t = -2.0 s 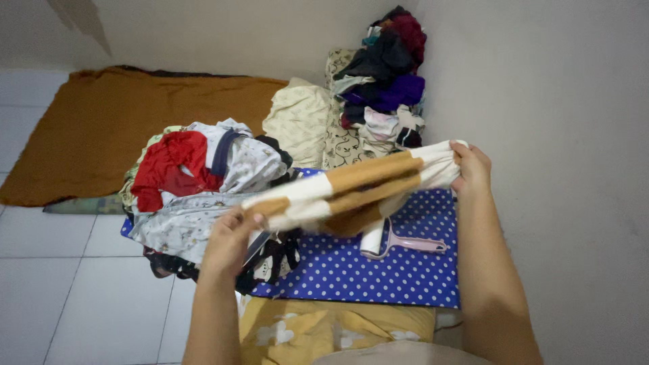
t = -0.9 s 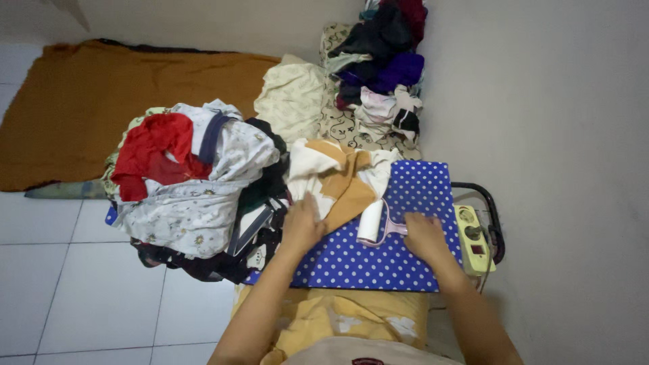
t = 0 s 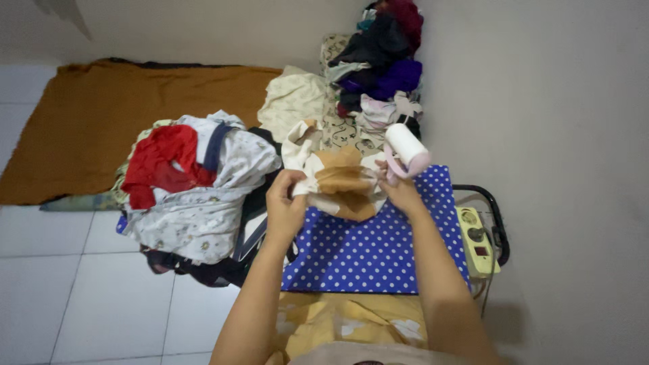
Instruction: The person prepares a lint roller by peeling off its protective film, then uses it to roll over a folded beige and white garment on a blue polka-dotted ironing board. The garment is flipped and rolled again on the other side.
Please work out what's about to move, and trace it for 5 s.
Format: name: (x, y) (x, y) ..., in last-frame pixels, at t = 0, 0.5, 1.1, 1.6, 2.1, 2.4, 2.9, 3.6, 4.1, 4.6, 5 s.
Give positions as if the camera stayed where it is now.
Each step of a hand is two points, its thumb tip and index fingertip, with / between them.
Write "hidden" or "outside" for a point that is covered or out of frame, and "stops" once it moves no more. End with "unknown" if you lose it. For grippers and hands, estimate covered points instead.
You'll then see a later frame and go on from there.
beige and white T-shirt: (340, 180) (348, 170) (353, 181) (379, 93) (368, 203) (369, 205) (374, 200) (370, 154) (379, 165) (367, 209) (366, 209)
pink lint roller: (402, 160) (444, 148) (459, 142) (572, 35) (476, 214) (450, 209) (479, 204) (512, 134) (516, 183) (447, 181) (367, 210)
left hand: (304, 186)/(305, 179) (279, 175)/(280, 175) (252, 150)/(254, 145) (254, 85)/(243, 79) (311, 257)/(307, 246) (326, 252)/(327, 237) (325, 247)/(314, 238) (288, 145)/(292, 133) (295, 212)/(298, 209) (325, 198)/(326, 189) (308, 162)/(305, 152)
right hand: (378, 182)/(379, 165) (430, 173)/(435, 169) (452, 175)/(453, 158) (517, 80)/(541, 68) (451, 235)/(464, 225) (432, 238)/(449, 220) (446, 218)/(463, 213) (466, 159)/(483, 152) (479, 218)/(490, 206) (420, 211)/(430, 201) (368, 231)/(379, 220)

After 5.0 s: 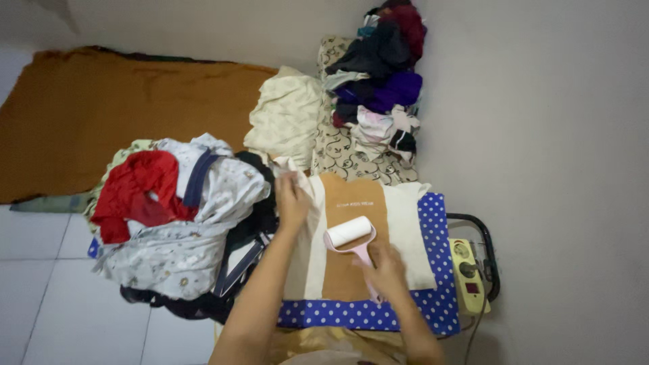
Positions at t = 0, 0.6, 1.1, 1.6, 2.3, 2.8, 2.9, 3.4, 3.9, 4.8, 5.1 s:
beige and white T-shirt: (357, 235) (354, 232) (365, 216) (363, 229) (362, 244) stops
pink lint roller: (357, 246) (360, 238) (360, 238) (360, 238) (361, 267) (346, 231) (340, 212) (389, 165) (373, 241) (367, 250) (371, 249)
left hand: (295, 183)/(293, 173) (294, 184)/(281, 172) (295, 179)/(281, 167) (305, 233)/(307, 214) (319, 259)/(316, 242) (347, 292)/(312, 237) (348, 294)/(313, 239) (346, 282)/(312, 242) (331, 244)/(322, 230) (327, 288)/(324, 281) (324, 280)/(321, 272)
right hand: (358, 258)/(371, 245) (411, 170)/(422, 170) (465, 186)/(472, 185) (413, 239)/(420, 228) (374, 280)/(386, 264) (356, 251)/(359, 224) (351, 232)/(356, 206) (406, 178)/(397, 176) (373, 260)/(384, 244) (361, 267)/(365, 253) (363, 273)/(365, 260)

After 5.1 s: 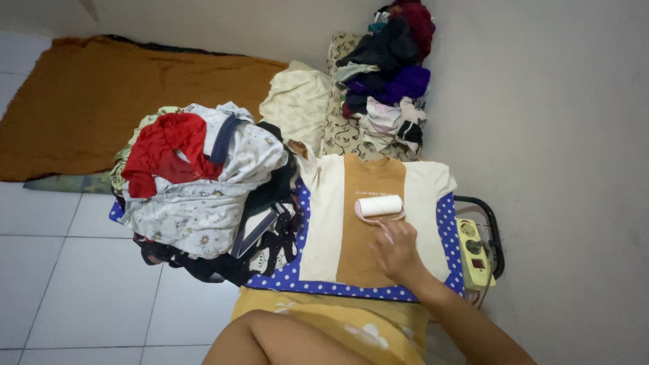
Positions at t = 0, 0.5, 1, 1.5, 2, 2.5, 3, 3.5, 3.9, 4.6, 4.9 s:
pink lint roller: (384, 219) (380, 227) (380, 227) (378, 222) (388, 161) (449, 226) (407, 202) (438, 192) (423, 211) (392, 212) (393, 168)
left hand: (336, 253)/(332, 246) (337, 241)/(334, 230) (426, 282)/(435, 268) (341, 225)/(330, 206) (352, 243)/(322, 204) (375, 258)/(352, 209) (379, 299)/(388, 262) (397, 307)/(409, 274) (394, 251)/(394, 232) (384, 274)/(360, 218) (391, 279)/(364, 222)
right hand: (374, 246)/(376, 233) (320, 266)/(316, 257) (298, 271)/(297, 264) (374, 238)/(380, 220) (392, 173)/(395, 161) (435, 252)/(452, 240) (410, 224)/(417, 212) (435, 220)/(443, 207) (422, 233)/(431, 221) (391, 230)/(395, 217) (398, 181)/(400, 169)

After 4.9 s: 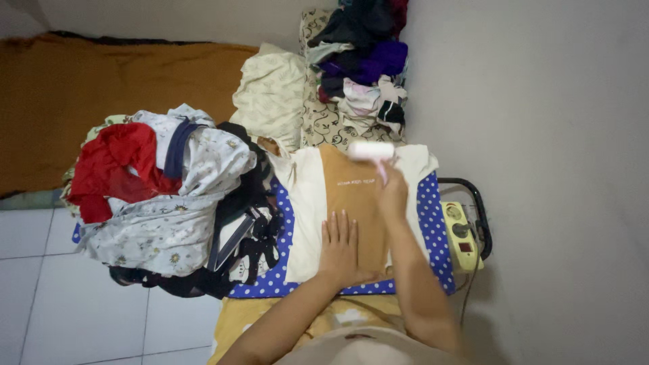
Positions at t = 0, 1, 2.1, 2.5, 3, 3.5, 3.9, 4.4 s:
beige and white T-shirt: (357, 213) (357, 213) (357, 213) (355, 216) (348, 201) (382, 117) (366, 207) (360, 209)
pink lint roller: (375, 160) (324, 198) (419, 218) (430, 218) (444, 208) (566, 73) (485, 233) (386, 224)
left hand: (381, 276)/(350, 219) (339, 249)/(293, 220) (323, 252)/(289, 219) (302, 265)/(288, 250) (272, 224)/(275, 219) (280, 130)/(280, 116) (298, 253)/(292, 244) (371, 236)/(331, 201)
right hand: (383, 172)/(383, 159) (339, 212)/(336, 195) (396, 245)/(403, 237) (395, 251)/(409, 233) (416, 240)/(426, 233) (508, 112)/(511, 104) (461, 255)/(467, 241) (393, 244)/(396, 220)

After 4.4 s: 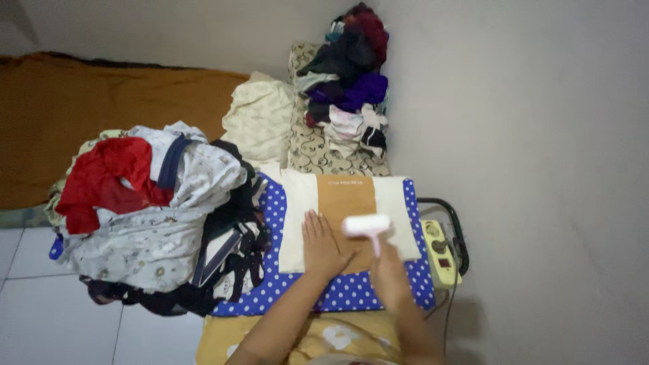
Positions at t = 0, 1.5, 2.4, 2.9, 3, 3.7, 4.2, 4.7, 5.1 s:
beige and white T-shirt: (347, 222) (338, 214) (325, 214) (339, 210) (336, 206) (321, 201) (333, 166) (322, 188) (329, 191)
pink lint roller: (371, 234) (340, 230) (393, 226) (399, 199) (407, 200) (447, 212) (431, 140) (371, 159) (397, 146)
left hand: (357, 248)/(319, 214) (312, 212)/(313, 199) (272, 175)/(268, 171) (328, 246)/(323, 232) (331, 248)/(326, 231) (249, 205)/(256, 195) (261, 144)/(258, 139) (309, 155)/(308, 148) (281, 158)/(279, 149)
right hand: (378, 256)/(381, 233) (345, 254)/(344, 234) (403, 269)/(406, 255) (377, 234)/(374, 227) (376, 231)/(380, 224) (396, 234)/(404, 225) (406, 168)/(408, 168) (333, 202)/(349, 180) (376, 180)/(378, 172)

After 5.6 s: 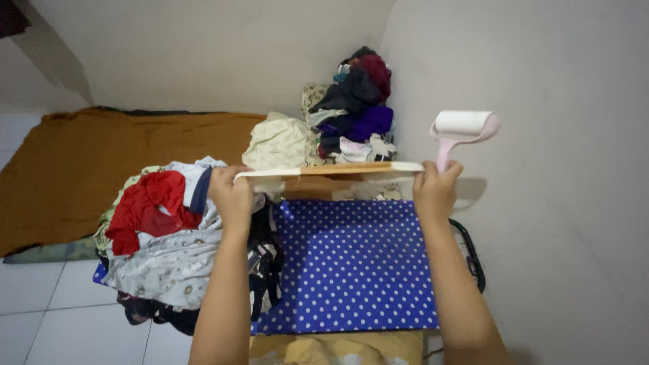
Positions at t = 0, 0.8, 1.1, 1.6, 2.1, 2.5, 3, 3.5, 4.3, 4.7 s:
beige and white T-shirt: (333, 180) (361, 193) (354, 244) (346, 237) (346, 237) (346, 237) (346, 237) (346, 237) (339, 241) (338, 237)
pink lint roller: (455, 138) (484, 177) (461, 258) (351, 209) (358, 233) (397, 267) (423, 243) (338, 232) (397, 196) (399, 232)
left hand: (240, 178)/(247, 171) (279, 228)/(284, 226) (295, 306)/(283, 303) (350, 255)/(312, 219) (348, 269)/(307, 219) (338, 236)/(309, 213) (381, 274)/(360, 228) (302, 253)/(297, 238) (326, 276)/(307, 247) (309, 274)/(302, 266)
right hand: (420, 172)/(425, 166) (455, 218)/(462, 214) (437, 287)/(444, 281) (358, 224)/(362, 206) (370, 254)/(367, 236) (418, 292)/(412, 270) (436, 267)/(440, 249) (348, 250)/(348, 233) (382, 225)/(381, 217) (365, 272)/(383, 249)

